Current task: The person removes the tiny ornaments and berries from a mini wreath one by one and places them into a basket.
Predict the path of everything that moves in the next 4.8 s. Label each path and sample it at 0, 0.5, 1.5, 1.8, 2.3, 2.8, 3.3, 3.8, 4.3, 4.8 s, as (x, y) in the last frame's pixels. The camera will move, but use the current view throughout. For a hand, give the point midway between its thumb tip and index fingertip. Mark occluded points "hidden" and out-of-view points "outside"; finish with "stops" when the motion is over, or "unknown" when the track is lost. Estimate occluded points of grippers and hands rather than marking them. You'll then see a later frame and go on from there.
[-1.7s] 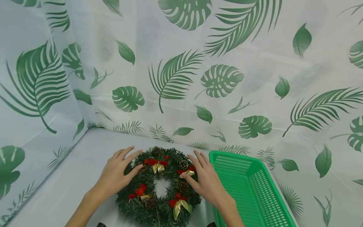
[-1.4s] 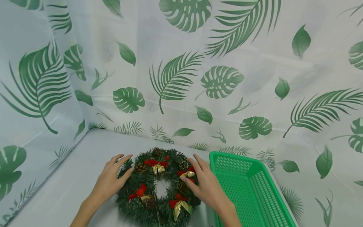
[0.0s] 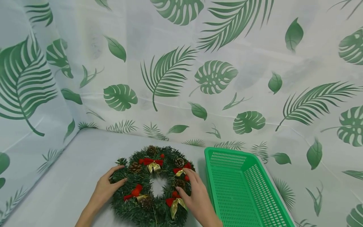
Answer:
small brown pine cone: (179, 184) (179, 184) (180, 184) (180, 184) (181, 183) (183, 180) (186, 177) (191, 175) (200, 171) (210, 166)
right hand: (186, 177) (184, 182) (184, 183) (184, 183) (185, 182) (188, 179) (191, 176) (196, 174) (207, 170) (214, 163)

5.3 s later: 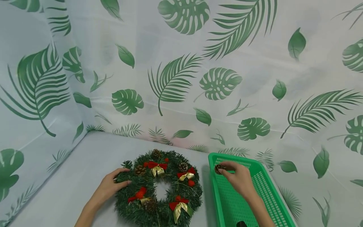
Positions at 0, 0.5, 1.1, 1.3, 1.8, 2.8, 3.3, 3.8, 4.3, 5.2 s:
right hand: (225, 167) (224, 169) (223, 171) (222, 171) (222, 169) (224, 166) (220, 162) (213, 159) (204, 159) (194, 164)

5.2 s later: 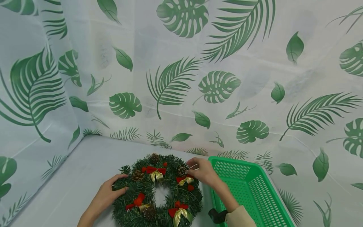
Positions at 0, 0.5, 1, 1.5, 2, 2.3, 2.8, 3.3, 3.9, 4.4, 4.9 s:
small brown pine cone: (183, 171) (183, 170) (183, 170) (183, 169) (182, 169) (183, 168) (189, 164) (201, 163) (214, 166) (219, 169) (224, 172)
right hand: (193, 168) (191, 169) (188, 169) (187, 170) (187, 169) (188, 167) (195, 161) (208, 159) (222, 163) (227, 166) (230, 170)

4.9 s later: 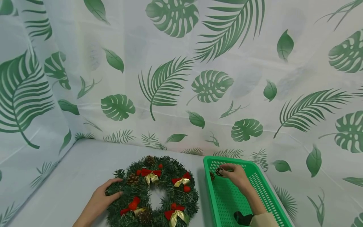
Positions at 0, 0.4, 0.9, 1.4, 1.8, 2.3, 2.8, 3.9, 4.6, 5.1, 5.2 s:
right hand: (226, 169) (227, 173) (225, 174) (224, 175) (224, 175) (225, 174) (226, 171) (210, 159) (194, 158) (188, 161) (186, 162)

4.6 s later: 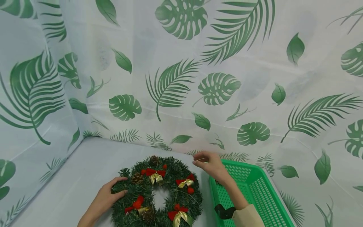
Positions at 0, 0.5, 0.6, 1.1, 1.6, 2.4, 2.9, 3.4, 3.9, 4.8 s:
small brown pine cone: (149, 216) (149, 216) (149, 216) (149, 216) (149, 216) (149, 216) (149, 214) (148, 213) (150, 211) (159, 200)
right hand: (199, 160) (192, 162) (190, 163) (186, 171) (180, 185) (157, 211) (153, 213) (151, 213) (152, 211) (160, 200)

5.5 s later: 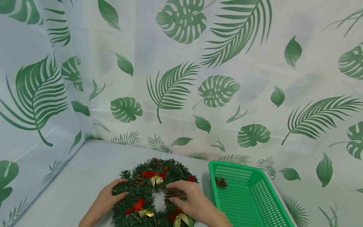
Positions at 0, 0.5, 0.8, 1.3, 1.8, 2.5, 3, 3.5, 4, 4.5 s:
small brown pine cone: (170, 195) (183, 190) (190, 185) (201, 181) (210, 180) (228, 180) (232, 180) (233, 183) (231, 184) (230, 185)
right hand: (173, 193) (185, 189) (193, 185) (205, 179) (214, 175) (234, 174) (238, 175) (239, 177) stops

